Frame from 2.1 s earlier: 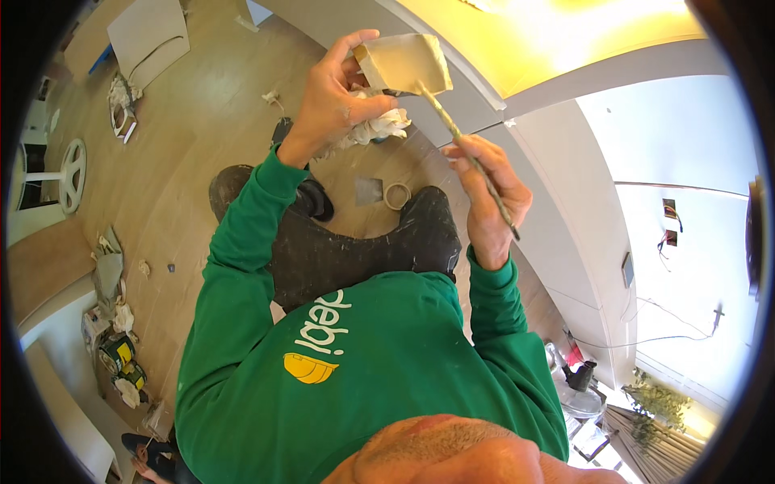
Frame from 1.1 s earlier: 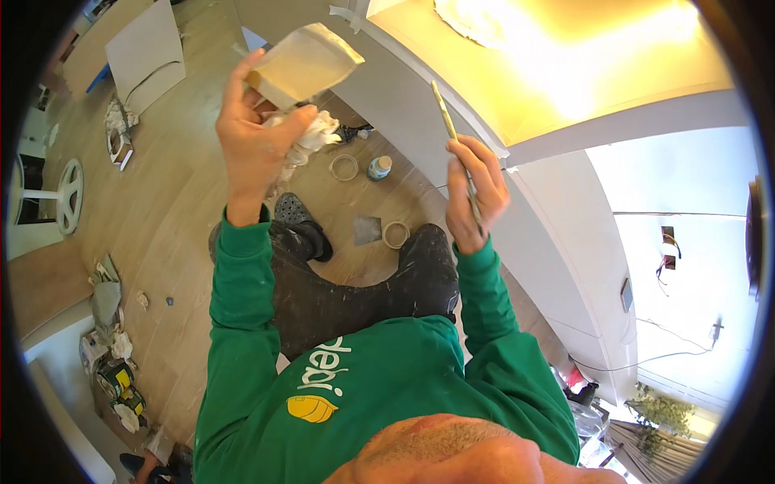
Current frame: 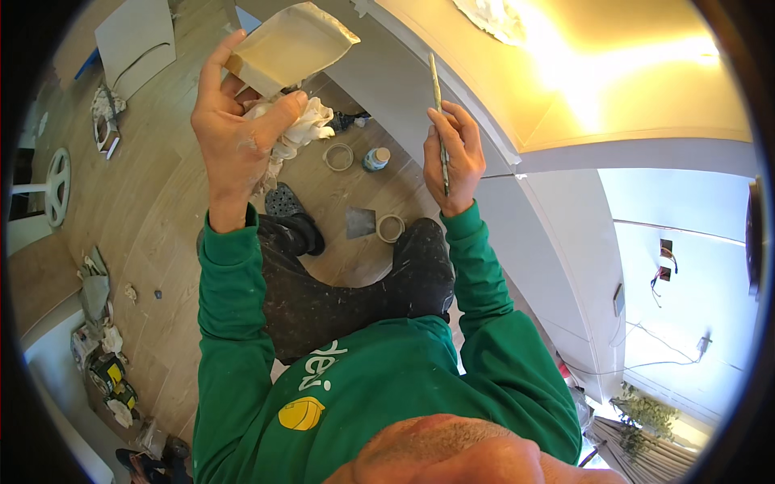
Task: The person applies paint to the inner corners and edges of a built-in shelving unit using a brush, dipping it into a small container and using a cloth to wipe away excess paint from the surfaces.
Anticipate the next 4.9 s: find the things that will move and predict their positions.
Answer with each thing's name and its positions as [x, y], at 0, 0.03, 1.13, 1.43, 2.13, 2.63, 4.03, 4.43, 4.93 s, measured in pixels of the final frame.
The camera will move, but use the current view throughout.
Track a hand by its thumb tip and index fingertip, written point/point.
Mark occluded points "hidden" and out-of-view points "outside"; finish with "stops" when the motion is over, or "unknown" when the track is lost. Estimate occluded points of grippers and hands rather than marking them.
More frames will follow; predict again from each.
small square paint container: [292, 48] [292, 49] [294, 48] [292, 49] [294, 48] [297, 49] [312, 52] [313, 55] [363, 78]
thin paintbrush: [440, 125] [439, 123] [438, 130] [441, 121] [472, 155] [495, 186] [504, 208] [504, 211] [509, 134]
crumpled white wiping cloth: [302, 126] [301, 126] [303, 126] [300, 126] [300, 125] [300, 126] [310, 126] [312, 132] [354, 154]
left hand: [297, 93]/[249, 36] [297, 92]/[248, 35] [299, 93]/[251, 37] [295, 94]/[250, 33] [295, 91]/[254, 33] [301, 91]/[256, 35] [312, 94]/[269, 35] [316, 100]/[272, 37] [359, 130]/[324, 46]
right hand: [437, 133]/[433, 115] [437, 130]/[432, 112] [434, 140]/[430, 120] [436, 130]/[433, 109] [468, 165]/[466, 147] [489, 198]/[490, 182] [498, 216]/[502, 201] [501, 222]/[504, 208] [513, 135]/[493, 112]

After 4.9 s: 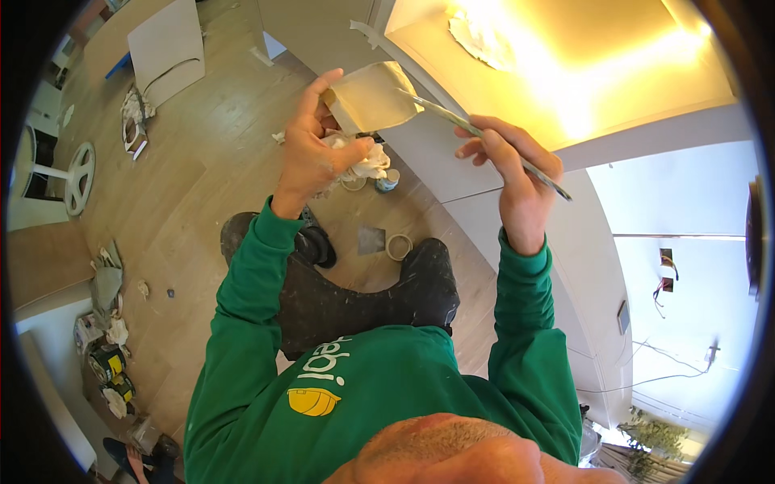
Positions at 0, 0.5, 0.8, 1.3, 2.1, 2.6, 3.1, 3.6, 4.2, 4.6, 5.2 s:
small square paint container: [372, 98] [340, 84] [289, 65] [278, 65] [274, 66] [277, 66] [276, 67] [282, 67] [292, 66] [345, 98] [436, 238]
thin paintbrush: [484, 137] [453, 152] [415, 96] [401, 83] [404, 88] [405, 96] [418, 100] [445, 127] [460, 147] [486, 210] [486, 251]
crumpled white wiping cloth: [363, 160] [342, 146] [302, 125] [291, 125] [287, 127] [289, 127] [289, 128] [293, 128] [297, 130] [335, 168] [374, 279]
left hand: [368, 140]/[342, 72] [343, 123]/[306, 67] [298, 100]/[254, 60] [284, 100]/[242, 62] [279, 101]/[238, 64] [282, 102]/[242, 62] [281, 102]/[240, 64] [286, 100]/[246, 61] [293, 101]/[256, 61] [339, 141]/[308, 78] [393, 267]/[406, 207]
right hand: [487, 137]/[471, 121] [461, 151]/[449, 135] [414, 101]/[413, 83] [399, 92]/[395, 74] [402, 96]/[398, 79] [404, 105]/[399, 88] [416, 106]/[411, 89] [445, 136]/[441, 120] [458, 155]/[454, 140] [514, 217]/[482, 196] [471, 223]/[446, 218]

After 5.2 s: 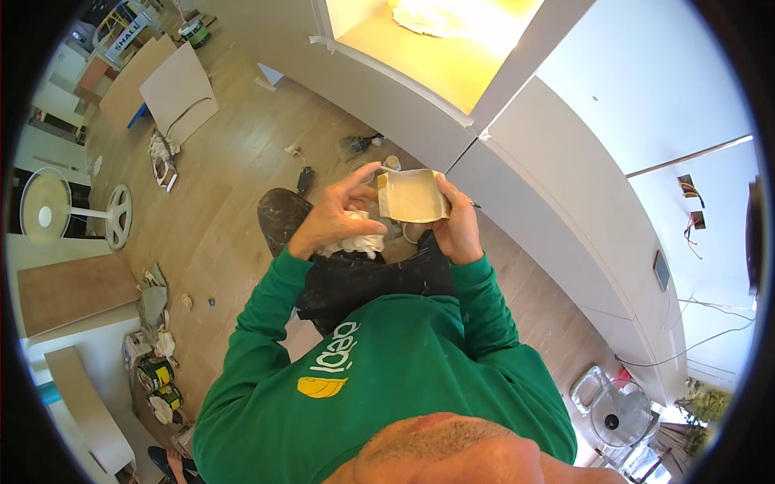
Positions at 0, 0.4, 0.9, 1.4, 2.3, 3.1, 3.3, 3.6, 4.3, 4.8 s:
small square paint container: [412, 196] [430, 207] [434, 215] [439, 213] [435, 215] [438, 223] [438, 225] [434, 224] [421, 230] [415, 218]
thin paintbrush: [466, 202] [416, 179] [423, 188] [429, 185] [427, 188] [428, 196] [428, 198] [423, 196] [410, 203] [407, 190]
crumpled white wiping cloth: [358, 241] [280, 214] [310, 67] [289, 61] [343, 45] [396, 50] [372, 26] [374, 38] [384, 27] [391, 40]
left hand: [374, 228]/[379, 173] [302, 215]/[305, 197] [301, 72]/[315, 58] [339, 54]/[349, 50] [336, 44]/[352, 37] [428, 56]/[442, 55] [418, 51]/[423, 51] [421, 66]/[422, 62] [424, 63]/[429, 63] [441, 82]/[448, 82]
right hand: [442, 176]/[420, 177] [462, 187]/[438, 185] [460, 195]/[438, 192] [466, 194]/[445, 192] [460, 194]/[439, 193] [462, 204]/[443, 202] [462, 204]/[442, 203] [459, 203]/[437, 202] [444, 211]/[426, 208] [438, 198]/[420, 196]

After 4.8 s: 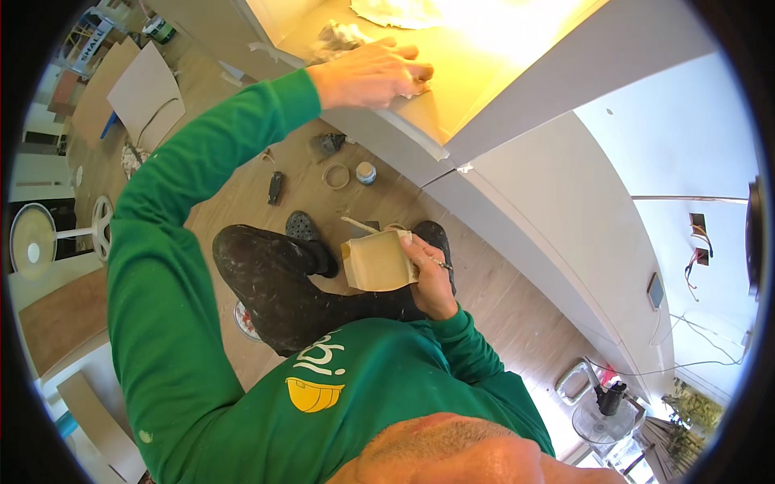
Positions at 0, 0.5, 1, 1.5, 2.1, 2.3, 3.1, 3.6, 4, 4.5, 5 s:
thin paintbrush: [369, 229] [364, 224] [366, 220] [363, 220] [360, 218] [367, 218] [370, 217] [372, 217] [372, 214] [372, 215] [380, 212]
crumpled white wiping cloth: [341, 39] [348, 38] [339, 37] [333, 34] [341, 37] [294, 21] [353, 32] [366, 52] [359, 38] [361, 39] [265, 147]
left hand: [409, 90]/[419, 88] [406, 85]/[432, 81] [395, 82]/[423, 73] [383, 75]/[416, 66] [403, 80]/[428, 72] [358, 50]/[363, 48] [423, 65]/[407, 60] [420, 88]/[434, 92] [416, 83]/[422, 81] [419, 82]/[423, 80] [267, 134]/[276, 98]

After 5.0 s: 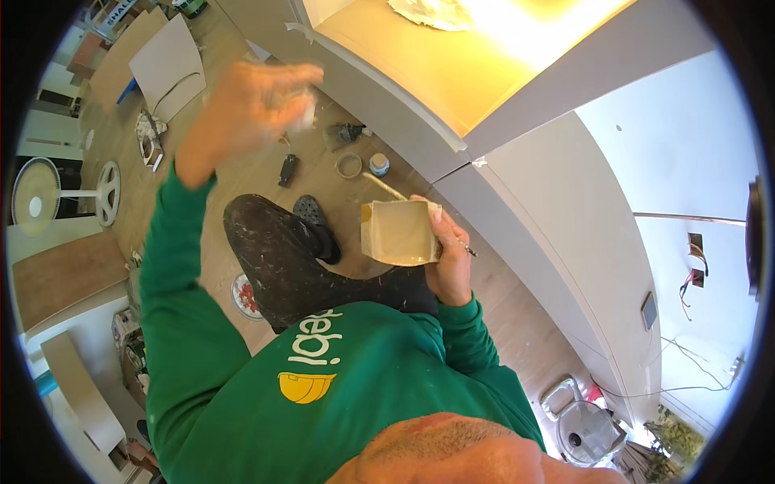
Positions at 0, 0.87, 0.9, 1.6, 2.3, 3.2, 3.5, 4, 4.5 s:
small square paint container: [401, 232] [360, 170] [359, 169] [303, 116] [302, 118] [302, 120] [304, 120] [308, 121] [371, 189]
thin paintbrush: [397, 195] [375, 128] [384, 127] [456, 103] [451, 98] [459, 107] [457, 101] [462, 113] [434, 213]
crumpled white wiping cloth: [299, 115] [306, 188] [303, 187] [267, 155] [269, 156] [267, 158] [268, 156] [273, 157] [318, 205]
left hand: [303, 103]/[316, 71] [350, 219]/[343, 126] [348, 218]/[341, 124] [303, 157]/[280, 92] [304, 159]/[280, 93] [302, 161]/[280, 94] [303, 159]/[283, 94] [308, 160]/[287, 95] [349, 234]/[362, 148]
right hand: [435, 212]/[414, 199] [411, 145]/[391, 135] [411, 144]/[394, 133] [452, 100]/[452, 91] [443, 87]/[444, 85] [454, 96]/[453, 97] [452, 90]/[451, 90] [458, 102]/[456, 102] [432, 180]/[393, 176]

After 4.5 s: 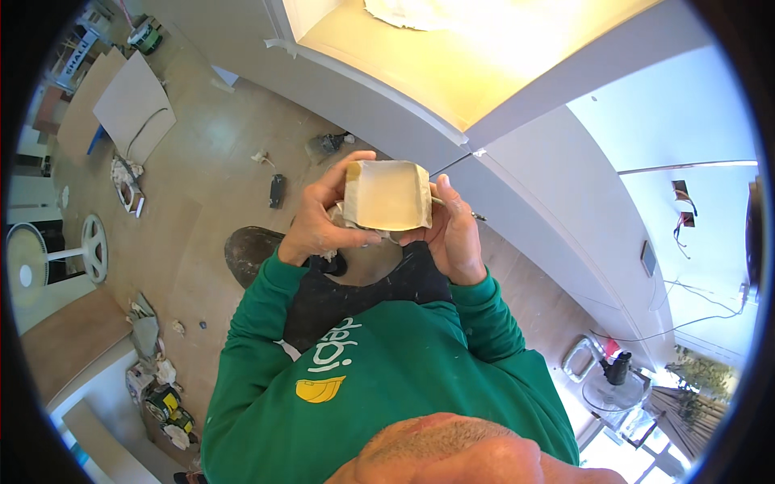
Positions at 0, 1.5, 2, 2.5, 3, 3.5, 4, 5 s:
small square paint container: [387, 195] [433, 227] [427, 224] [425, 224] [428, 225] [409, 227] [368, 243] [427, 215]
thin paintbrush: [451, 207] [488, 243] [485, 239] [482, 237] [485, 239] [477, 240] [444, 246] [550, 237]
crumpled white wiping cloth: [338, 219] [343, 24] [294, 42] [301, 73] [343, 102] [349, 261] [328, 276] [394, 271]
left hand: [374, 242]/[371, 156] [365, 67]/[383, 76] [337, 72]/[363, 65] [356, 91]/[373, 77] [410, 129]/[428, 114] [368, 260]/[355, 191] [365, 292]/[348, 209] [424, 255]/[408, 188]
right hand: [445, 177]/[404, 179] [465, 215]/[445, 217] [460, 211]/[439, 211] [457, 211]/[437, 213] [461, 212]/[441, 213] [446, 210]/[422, 209] [406, 220]/[382, 219] [559, 248]/[554, 226]

